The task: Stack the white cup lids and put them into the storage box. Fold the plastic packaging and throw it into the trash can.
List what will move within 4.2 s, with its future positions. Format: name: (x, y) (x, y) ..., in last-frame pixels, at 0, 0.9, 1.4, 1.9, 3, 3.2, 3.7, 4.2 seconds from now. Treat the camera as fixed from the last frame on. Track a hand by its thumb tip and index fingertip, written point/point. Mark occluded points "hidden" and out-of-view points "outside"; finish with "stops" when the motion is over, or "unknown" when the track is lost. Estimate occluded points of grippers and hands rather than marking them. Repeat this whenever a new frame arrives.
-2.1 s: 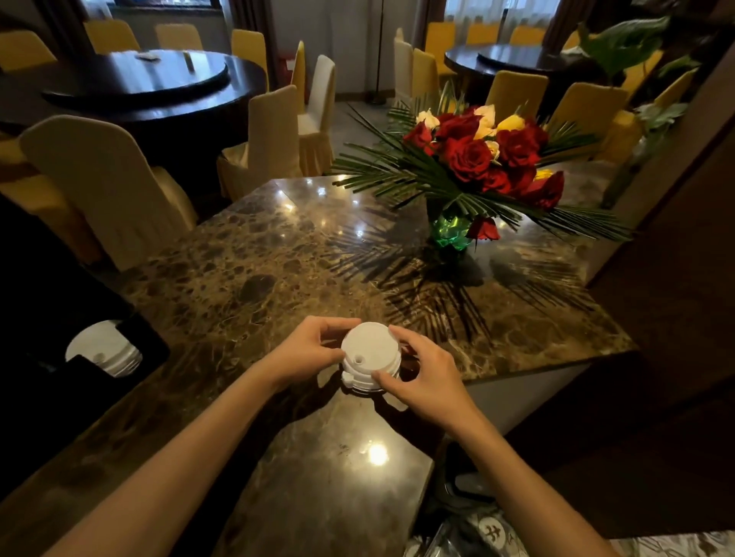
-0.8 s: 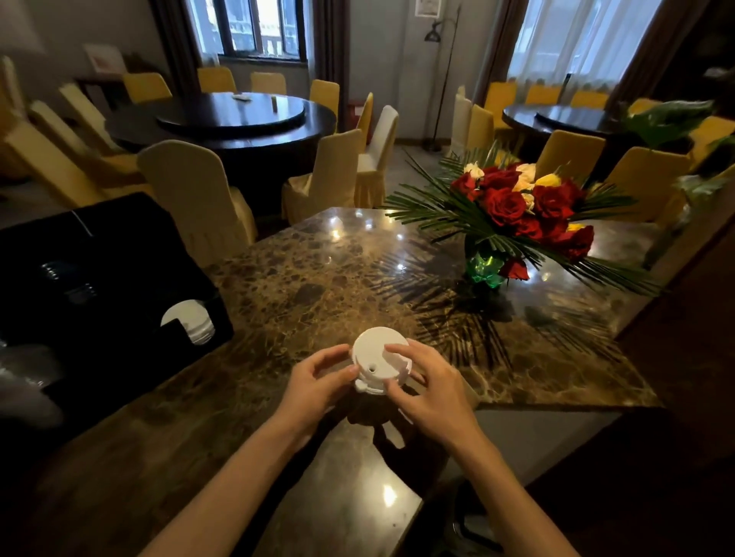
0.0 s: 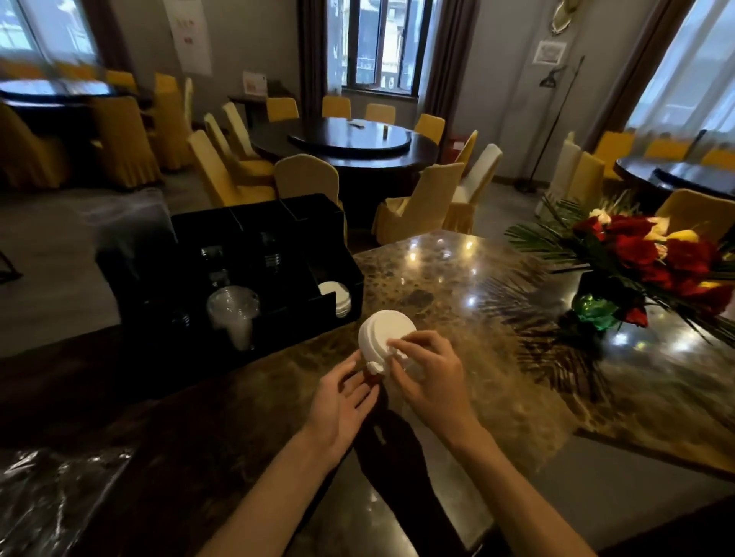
stack of white cup lids: (386, 338) (346, 256) (331, 262) (328, 268) (326, 284) (327, 283) (338, 282) (338, 282)
left hand: (357, 363)/(370, 350) (320, 291)/(342, 281) (316, 300)/(346, 289) (319, 301)/(346, 287) (320, 318)/(347, 308) (335, 323)/(355, 320) (266, 352)/(284, 342) outside
right hand: (391, 362)/(390, 342) (359, 264)/(348, 249) (349, 265)/(336, 256) (348, 268)/(334, 263) (338, 293)/(326, 288) (346, 285)/(331, 280) (292, 312)/(278, 307) (152, 444)/(133, 438)

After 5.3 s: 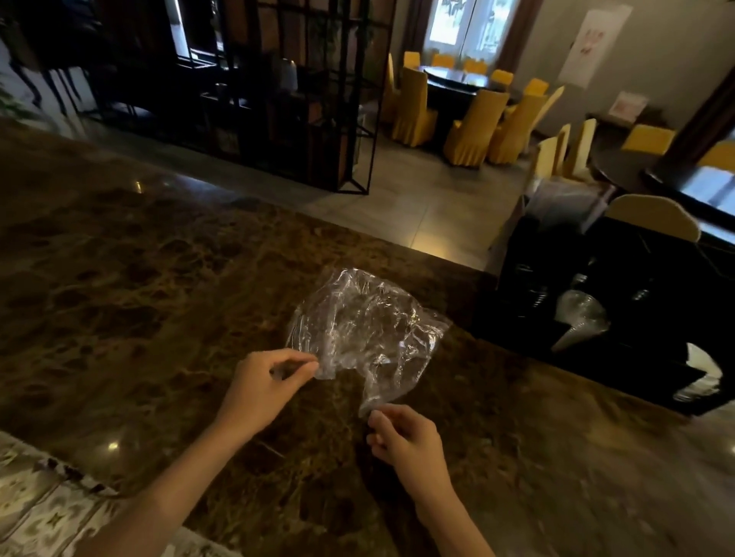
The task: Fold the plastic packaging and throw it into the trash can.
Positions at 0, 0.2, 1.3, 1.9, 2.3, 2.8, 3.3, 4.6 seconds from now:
clear plastic packaging bag: (370, 331) (366, 331) (361, 327) (362, 327) (359, 340) (355, 351) (354, 339) (347, 331)
left hand: (315, 366)/(319, 359) (322, 376)/(325, 369) (284, 372)/(292, 361) (266, 377)/(277, 358) (247, 383)/(256, 362) (249, 365)/(255, 359) (276, 281)/(285, 268) (281, 278)/(290, 272)
right hand: (374, 412)/(370, 411) (380, 405)/(367, 412) (428, 399)/(416, 409) (455, 392)/(444, 404) (475, 399)/(466, 409) (475, 407)/(465, 419) (480, 348)/(467, 358) (455, 286)/(451, 303)

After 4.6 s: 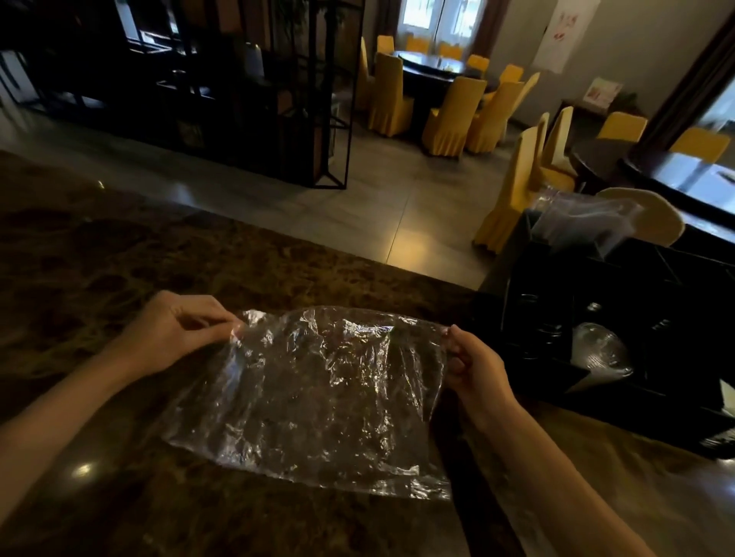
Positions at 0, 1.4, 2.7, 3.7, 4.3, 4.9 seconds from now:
clear plastic packaging bag: (322, 400) (315, 436) (319, 447) (308, 445) (331, 461) (344, 453)
left hand: (233, 337)/(244, 328) (416, 313)/(419, 312) (418, 332)/(417, 331) (288, 417)/(273, 374) (350, 370)/(346, 350) (333, 372)/(330, 346)
right hand: (452, 329)/(448, 351) (496, 420)/(480, 444) (472, 499)/(472, 507) (394, 440)/(395, 394) (403, 554)/(397, 503) (407, 536)/(401, 490)

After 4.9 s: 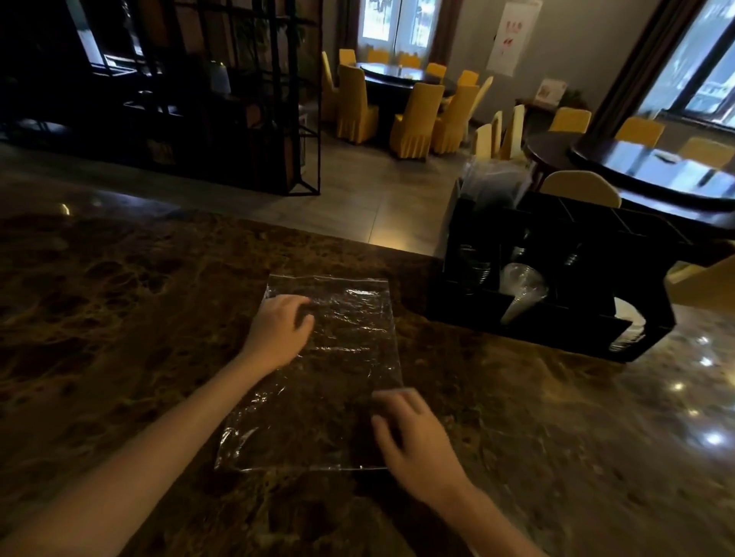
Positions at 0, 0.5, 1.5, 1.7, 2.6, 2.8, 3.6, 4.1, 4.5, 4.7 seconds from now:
clear plastic packaging bag: (322, 373) (310, 374) (320, 359) (320, 361) (318, 362) (313, 399) (322, 418) stops
left hand: (309, 316)/(305, 298) (271, 332)/(260, 320) (245, 350)/(252, 325) (247, 353)/(252, 330) (246, 349)/(251, 338) (243, 353)/(249, 343) (302, 363)/(309, 341) (317, 396)/(313, 357) (306, 393)/(294, 356) (299, 389)/(287, 354)
right hand: (372, 418)/(368, 391) (385, 333)/(388, 334) (390, 335)/(389, 333) (390, 342)/(390, 330) (396, 350)/(387, 341) (396, 356)/(389, 354) (357, 351)/(348, 338) (323, 385)/(327, 352) (348, 388)/(358, 356) (362, 389)/(372, 356)

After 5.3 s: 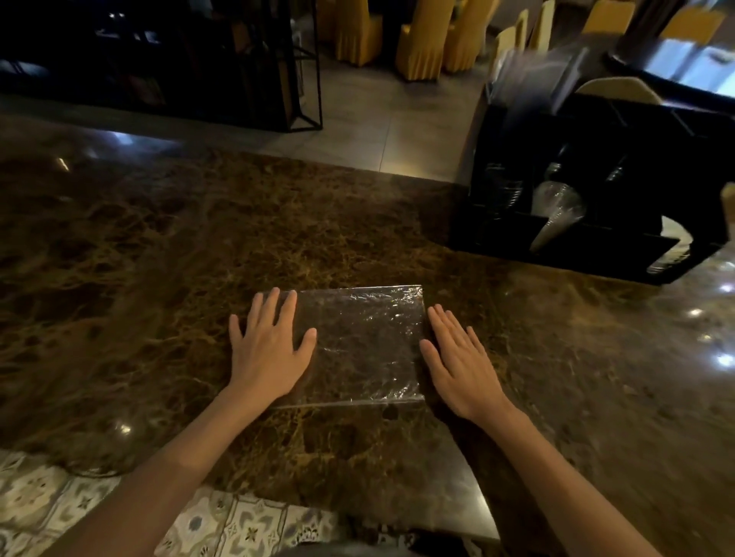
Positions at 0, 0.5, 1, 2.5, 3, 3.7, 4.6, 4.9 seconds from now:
clear plastic packaging bag: (345, 346) (346, 352) (353, 371) (370, 363) (372, 390) (369, 392) (380, 398) (377, 413)
left hand: (310, 325)/(289, 290) (344, 292)/(336, 276) (330, 332)/(317, 335) (307, 334)/(314, 326) (295, 330)/(318, 339) (367, 383)/(366, 339) (369, 383)/(335, 327) (365, 371)/(336, 340)
right hand: (425, 340)/(431, 305) (422, 419)/(410, 394) (432, 340)/(420, 324) (431, 339)/(419, 331) (451, 361)/(420, 364) (369, 378)/(379, 337) (432, 427)/(446, 383) (436, 429)/(438, 393)

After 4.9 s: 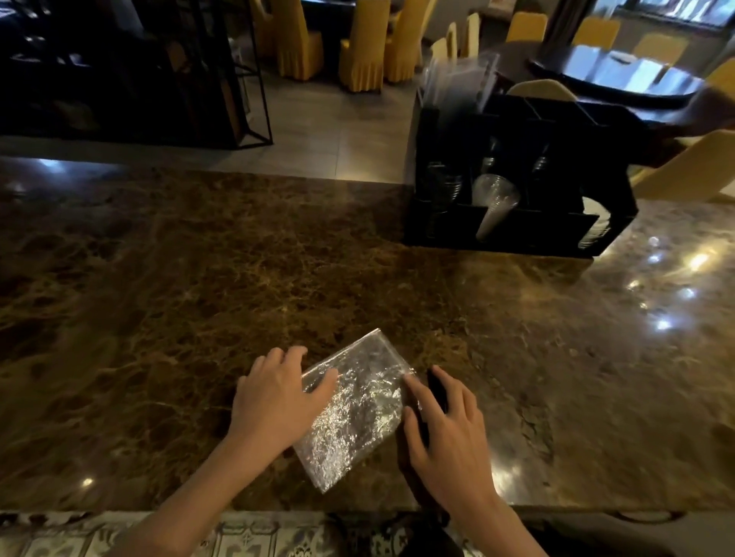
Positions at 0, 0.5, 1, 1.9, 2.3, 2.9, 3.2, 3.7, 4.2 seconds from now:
clear plastic packaging bag: (350, 408) (374, 388) (484, 399) outside outside outside outside outside outside
left hand: (334, 368)/(303, 343) (344, 369)/(349, 359) (433, 403)/(436, 387) outside outside outside outside outside outside
right hand: (407, 413)/(406, 379) (435, 405)/(448, 374) (491, 449)/(481, 460) outside outside outside outside outside outside

